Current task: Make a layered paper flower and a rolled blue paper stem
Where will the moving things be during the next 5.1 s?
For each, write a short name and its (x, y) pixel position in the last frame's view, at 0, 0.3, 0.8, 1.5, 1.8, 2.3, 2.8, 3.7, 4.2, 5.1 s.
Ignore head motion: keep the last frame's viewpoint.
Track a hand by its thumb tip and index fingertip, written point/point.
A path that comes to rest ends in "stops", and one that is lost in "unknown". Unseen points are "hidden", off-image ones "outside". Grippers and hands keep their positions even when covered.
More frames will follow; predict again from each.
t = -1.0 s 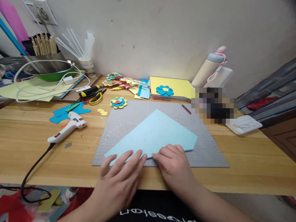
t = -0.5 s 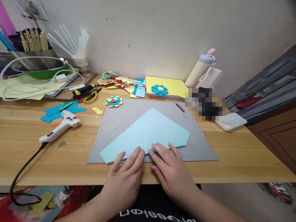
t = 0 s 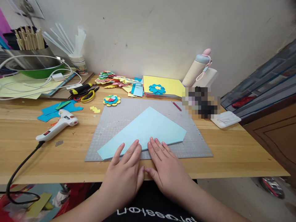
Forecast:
light blue paper sheet: (145, 131) (145, 131) (145, 130) (146, 129) (145, 128) (145, 127) (146, 125) (148, 121) (148, 120) (145, 120)
left hand: (144, 165)/(145, 155) (144, 160)/(144, 146) (143, 160)/(144, 141) (139, 155)/(142, 137) (139, 153)/(142, 135) (139, 145)/(139, 129) (139, 140)/(139, 125) (136, 127)/(135, 114) (135, 121)/(133, 112) (138, 129)/(137, 132)
right hand: (145, 166)/(147, 144) (144, 162)/(145, 140) (146, 159)/(145, 139) (146, 153)/(144, 134) (144, 151)/(144, 132) (140, 146)/(142, 127) (138, 139)/(141, 123) (137, 124)/(135, 113) (136, 120)/(134, 110) (153, 125)/(149, 128)

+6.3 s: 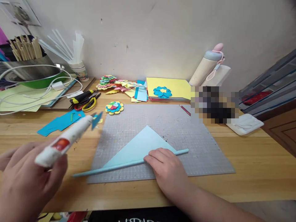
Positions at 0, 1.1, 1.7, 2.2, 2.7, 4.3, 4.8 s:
white hot glue gun: (65, 141) hidden (103, 149) (138, 139) (142, 141) hidden (111, 156)

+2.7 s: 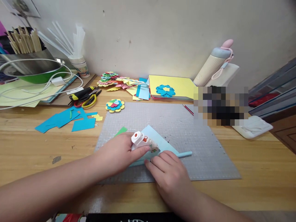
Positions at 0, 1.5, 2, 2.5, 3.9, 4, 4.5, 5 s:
light blue paper sheet: (147, 152) (145, 150) (143, 150) (142, 150) (141, 152) stops
white hot glue gun: (142, 142) hidden (110, 157) (103, 162) (60, 137) (57, 135) (45, 146) (45, 146)
right hand: (152, 164)/(146, 165) (151, 164)/(145, 165) (152, 164)/(146, 165) (152, 164)/(145, 165) (154, 163)/(145, 166) (155, 163)/(145, 166) (154, 170)/(144, 164) (154, 181)/(146, 165)

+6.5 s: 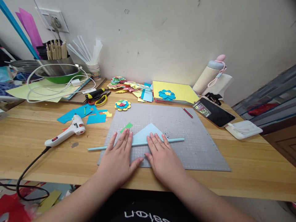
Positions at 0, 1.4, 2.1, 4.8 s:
light blue paper sheet: (144, 137) (140, 136) (140, 133) (145, 148)
white hot glue gun: (68, 131) (68, 131) (68, 131) (120, 144)
left hand: (142, 157)/(132, 134) (143, 146)/(133, 125) (134, 132)/(133, 120) (128, 144)/(133, 142)
right hand: (145, 152)/(147, 138) (142, 146)/(145, 127) (142, 136)/(143, 122) (155, 149)/(151, 154)

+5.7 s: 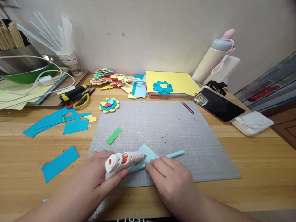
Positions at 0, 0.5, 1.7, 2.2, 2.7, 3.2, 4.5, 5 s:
light blue paper sheet: (144, 162) (143, 161) (139, 162) (137, 164) (137, 164) (139, 162) (137, 156) (136, 154)
white hot glue gun: (123, 162) (118, 164) hidden hidden (24, 139) stops
left hand: (127, 167)/(128, 166) (120, 172)/(121, 170) unknown
right hand: (153, 166)/(148, 171) (154, 166)/(148, 172) (154, 167)/(148, 174) (156, 166)/(147, 170) (148, 176)/(143, 165) (158, 179)/(145, 164) (149, 164)/(147, 142) (148, 160)/(145, 138)

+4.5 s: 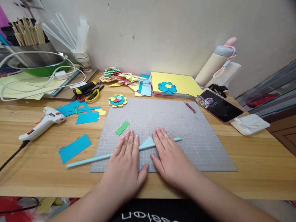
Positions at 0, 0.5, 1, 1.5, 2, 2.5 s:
light blue paper sheet: (143, 146) (142, 145) (141, 145) (141, 144) (139, 145) (132, 147)
left hand: (147, 162)/(138, 137) (148, 160)/(138, 134) (148, 159)/(137, 132) (147, 159)/(137, 133) (138, 154)/(137, 127) (63, 89)/(59, 88)
right hand: (154, 153)/(152, 134) (153, 150)/(151, 131) (158, 142)/(151, 131) (151, 142)/(149, 146) (153, 142)/(151, 147) (155, 140)/(152, 148)

